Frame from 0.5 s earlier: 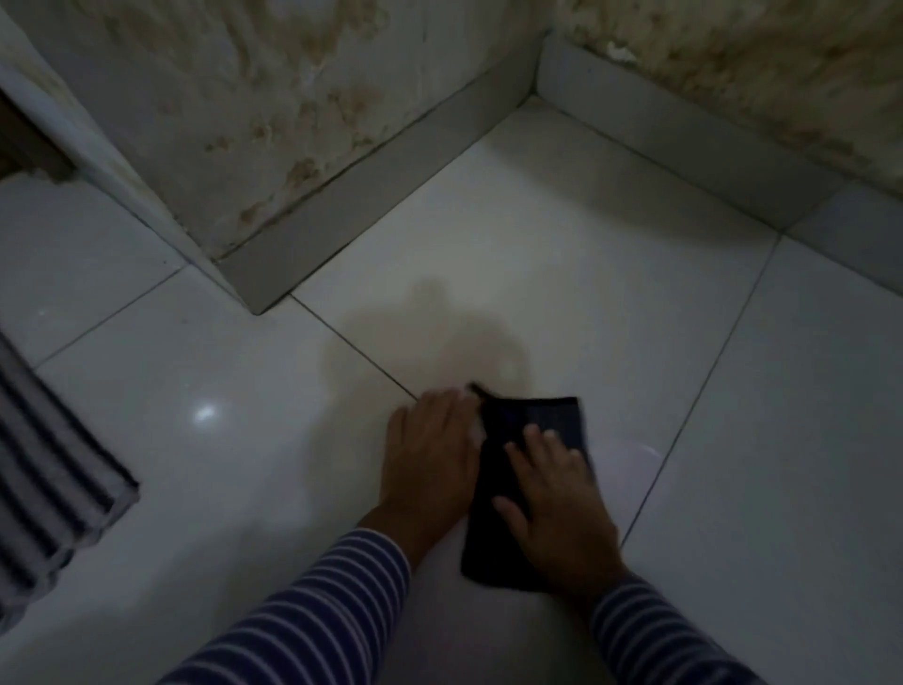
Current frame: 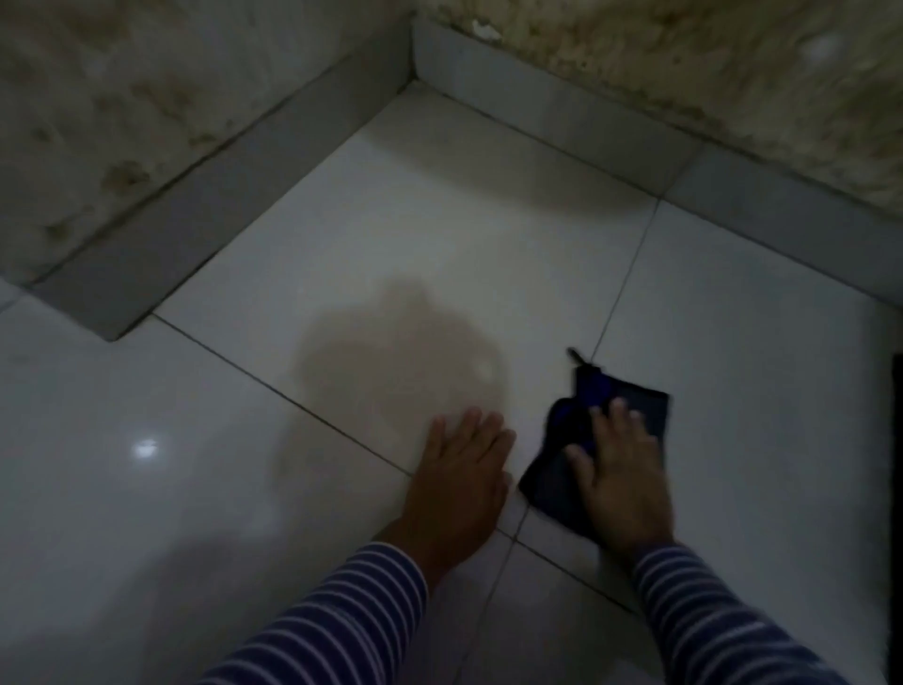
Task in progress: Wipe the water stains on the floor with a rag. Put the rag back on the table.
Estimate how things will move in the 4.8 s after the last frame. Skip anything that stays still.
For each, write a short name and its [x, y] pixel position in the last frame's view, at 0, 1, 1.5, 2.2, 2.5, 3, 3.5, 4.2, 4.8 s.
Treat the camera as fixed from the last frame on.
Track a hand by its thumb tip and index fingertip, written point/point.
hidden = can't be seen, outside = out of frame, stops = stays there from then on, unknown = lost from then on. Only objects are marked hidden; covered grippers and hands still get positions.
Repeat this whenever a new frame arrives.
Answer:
dark purple rag: [598, 452] [655, 598] [561, 603] [456, 484] [458, 491] [532, 563] [560, 570] hidden hidden
left hand: [503, 474]/[505, 438] [543, 590]/[552, 531] [469, 566]/[486, 528] [375, 538]/[390, 497] [413, 525]/[392, 462] [523, 567]/[525, 502] [570, 528]/[546, 508] unknown
right hand: [573, 445]/[598, 410] [623, 591]/[640, 551] [521, 615]/[539, 550] [401, 484]/[439, 430] [448, 502]/[474, 440] [579, 586]/[576, 521] [579, 629]/[565, 597] unknown

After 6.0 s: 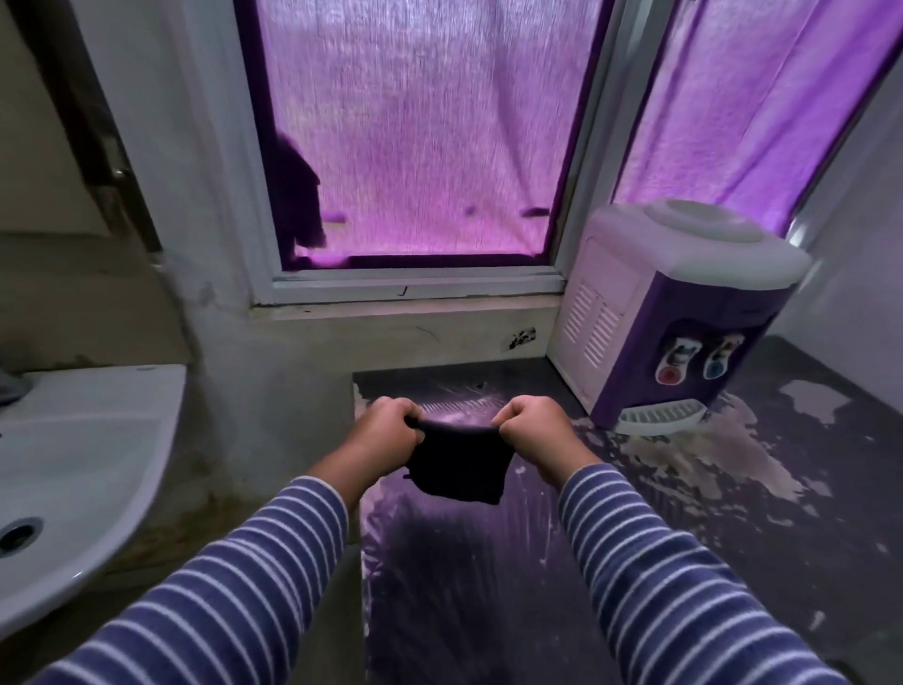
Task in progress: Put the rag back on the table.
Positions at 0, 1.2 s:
left hand: [414, 434]/[424, 429] [443, 508]/[445, 502]
right hand: [512, 431]/[492, 430] [506, 501]/[483, 491]

